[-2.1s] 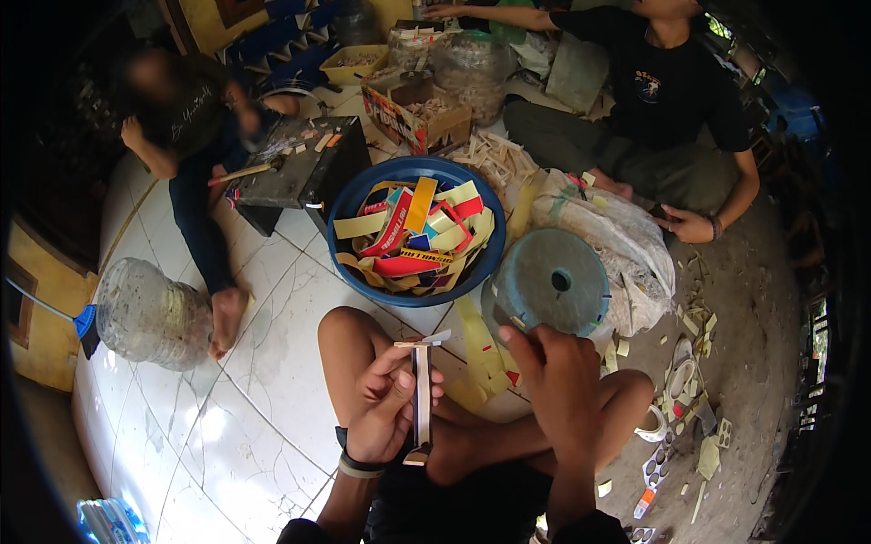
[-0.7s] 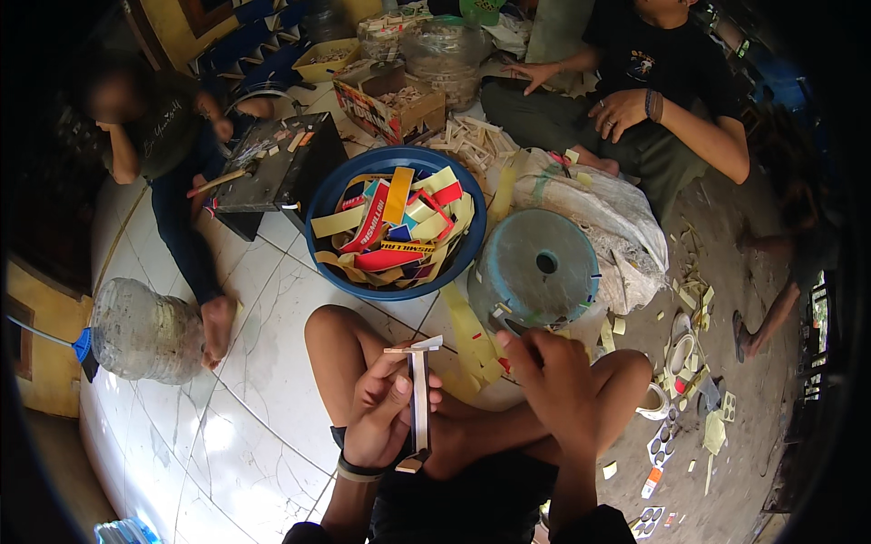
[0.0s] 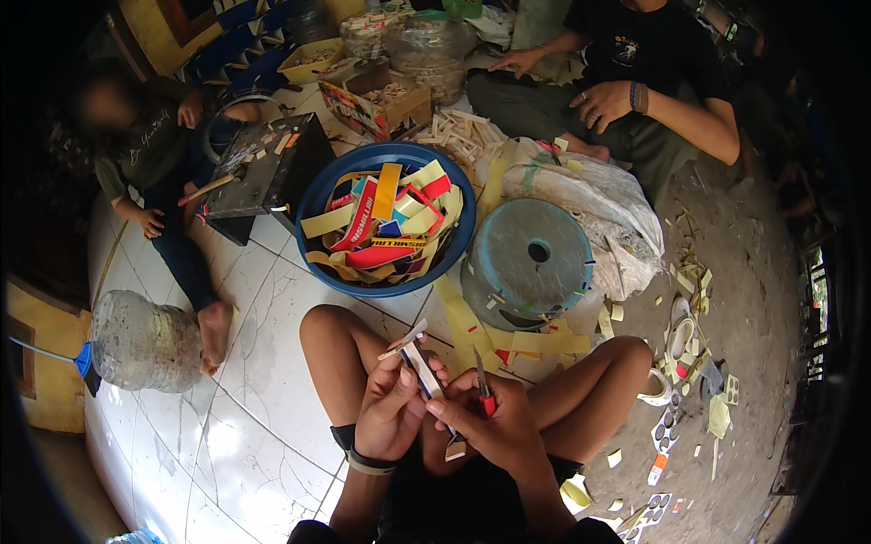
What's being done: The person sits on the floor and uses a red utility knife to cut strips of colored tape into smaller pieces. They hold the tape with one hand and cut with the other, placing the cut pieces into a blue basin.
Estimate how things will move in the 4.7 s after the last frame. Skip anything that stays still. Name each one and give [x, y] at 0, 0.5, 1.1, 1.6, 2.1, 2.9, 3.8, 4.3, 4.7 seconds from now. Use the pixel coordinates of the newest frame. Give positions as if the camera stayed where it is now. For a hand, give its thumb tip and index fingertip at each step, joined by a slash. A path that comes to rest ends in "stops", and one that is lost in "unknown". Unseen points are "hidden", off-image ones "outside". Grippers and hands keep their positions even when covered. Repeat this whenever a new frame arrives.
red utility knife: [487, 400] [485, 405] [489, 411] [479, 424] [479, 434] [471, 441] [488, 438] [502, 438] [480, 439]
left hand: [401, 373]/[419, 336] [393, 382]/[416, 351] [392, 395]/[429, 358] [420, 363]/[407, 334] [413, 359]/[412, 344] [397, 354]/[400, 342] [415, 358]/[409, 350] [425, 373]/[419, 351] [427, 371]/[413, 337]
right hand: [431, 406]/[441, 404] [439, 409]/[437, 410] [426, 417]/[438, 415] [438, 406]/[462, 403] [438, 408]/[462, 404] [434, 411]/[452, 408] [437, 412]/[460, 411] [443, 421]/[468, 433] [436, 412]/[464, 420]

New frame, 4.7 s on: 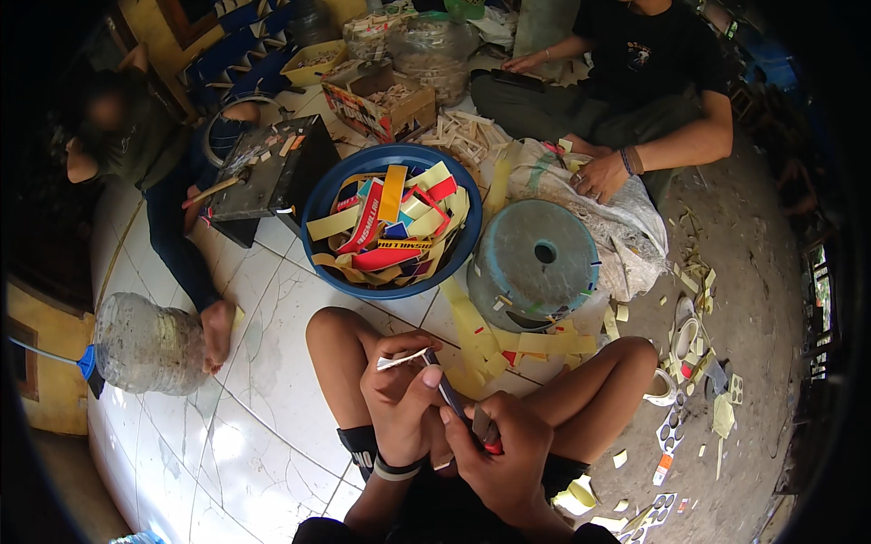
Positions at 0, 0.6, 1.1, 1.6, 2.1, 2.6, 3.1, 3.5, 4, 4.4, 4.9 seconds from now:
red utility knife: [491, 441] [509, 433] [534, 421] [559, 279] stops
small wooden frame with dark tape: [449, 394] [463, 384] [468, 390] [471, 386] [479, 357] [490, 356] [489, 360] [504, 377] [511, 381] [505, 393] [497, 409]
left hand: [437, 373]/[422, 338] [444, 372]/[403, 344] [432, 368]/[424, 357] [436, 354]/[433, 343] [448, 345]/[445, 336] [464, 349]/[459, 335] [464, 356]/[460, 341] [470, 360]/[468, 342] [480, 372]/[481, 349] [470, 376]/[470, 355] [464, 378]/[463, 361]
right hand: [446, 414]/[474, 421] [459, 403]/[481, 394] [479, 412]/[487, 397] [531, 274]/[540, 244] [475, 371]/[472, 327] [492, 367]/[488, 328] [494, 381]/[487, 334] [497, 352]/[495, 332] [499, 352]/[504, 344] [490, 361]/[490, 351] [479, 373]/[482, 359]

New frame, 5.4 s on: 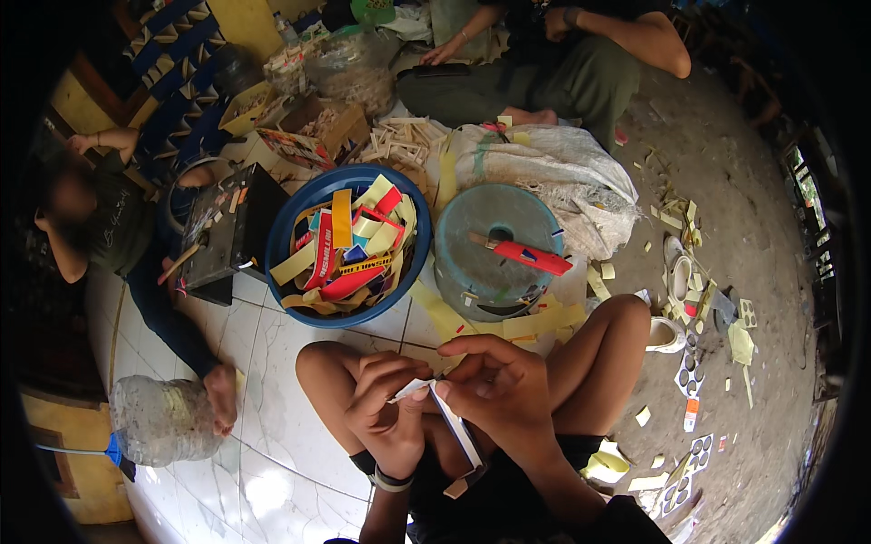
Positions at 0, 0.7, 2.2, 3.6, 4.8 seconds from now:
small wooden frame with dark tape: [457, 427] [447, 432] [427, 365] [421, 368] [471, 385]
left hand: [428, 382]/[422, 371] [426, 380]/[425, 367] [423, 373]/[433, 366] [416, 373]/[424, 367] [476, 388]/[448, 363]
right hand: [436, 391]/[442, 361] [440, 391]/[446, 360] [443, 371]/[452, 348] [436, 382]/[436, 351] [493, 384]/[490, 365]

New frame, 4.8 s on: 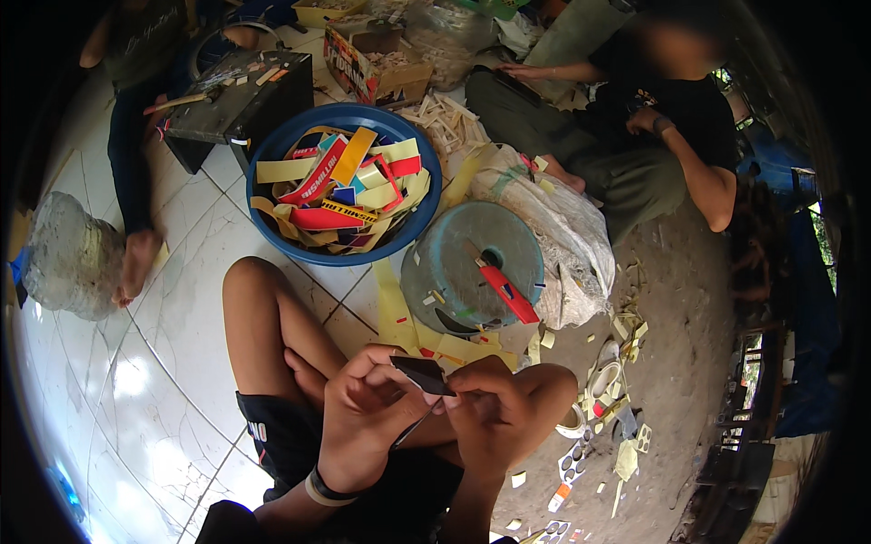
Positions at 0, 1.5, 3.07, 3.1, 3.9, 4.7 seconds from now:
small wooden frame with dark tape: [423, 388] [432, 414] [418, 409] [418, 409] [428, 415] [428, 421]
left hand: [429, 393]/[411, 355] [440, 418]/[433, 395] [426, 420]/[422, 380] [428, 421]/[424, 382] [437, 423]/[423, 388] [443, 428]/[419, 408]
right hand: [441, 395]/[452, 377] [457, 412]/[463, 409] [431, 419]/[460, 393] [433, 419]/[462, 390] [440, 433]/[478, 382] [430, 436]/[459, 394]

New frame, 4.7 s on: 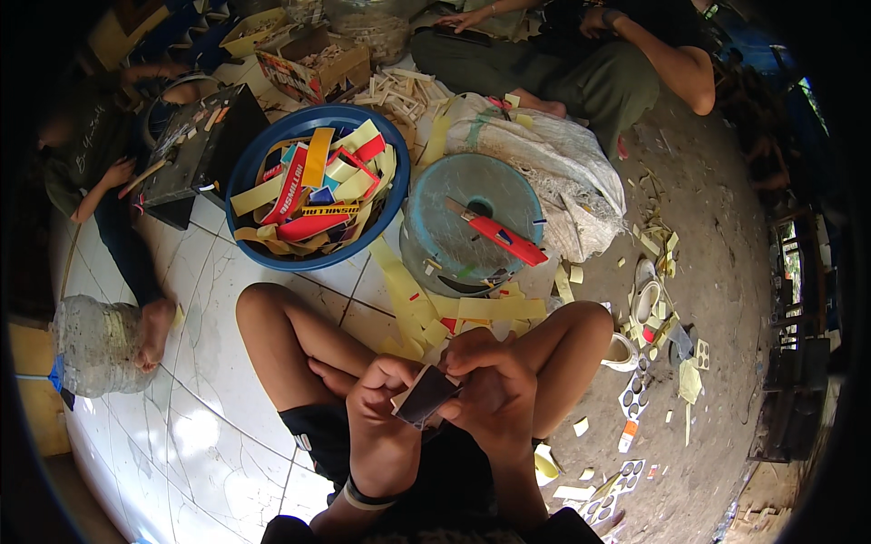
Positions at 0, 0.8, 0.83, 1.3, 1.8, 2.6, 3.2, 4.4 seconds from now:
small wooden frame with dark tape: [427, 398] [428, 399] [428, 399] [427, 411] [418, 410] [418, 392] [399, 369] [420, 353]
left hand: [445, 402]/[417, 386] [440, 403]/[412, 382] [440, 404]/[412, 381] [445, 411]/[418, 396] [435, 410]/[407, 391] [418, 391]/[400, 370] [388, 359]/[370, 337] [405, 323]/[415, 305]
right hand: [434, 414]/[451, 363] [423, 429]/[439, 370] [427, 430]/[442, 368] [408, 445]/[435, 388] [425, 429]/[438, 384] [435, 411]/[451, 350] [410, 370]/[414, 355] [427, 350]/[411, 345]

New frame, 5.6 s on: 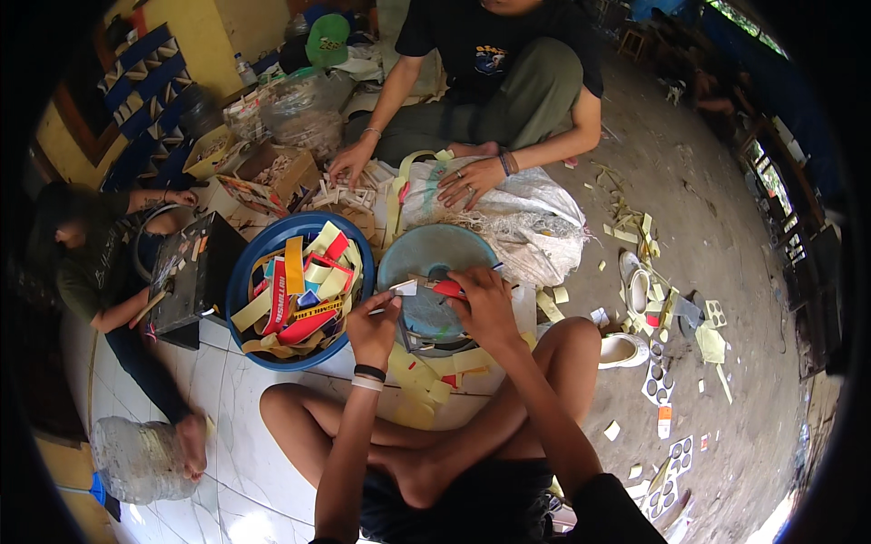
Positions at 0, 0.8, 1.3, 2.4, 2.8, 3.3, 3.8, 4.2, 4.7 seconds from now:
red utility knife: [448, 288] [414, 318] stops
small wooden frame with dark tape: [392, 295] [388, 318] stops
right hand: [459, 298]/[456, 277] [417, 333]/[416, 310] [414, 335]/[414, 310] [416, 333]/[417, 307] [414, 340]/[416, 309] [415, 339]/[417, 310] stops

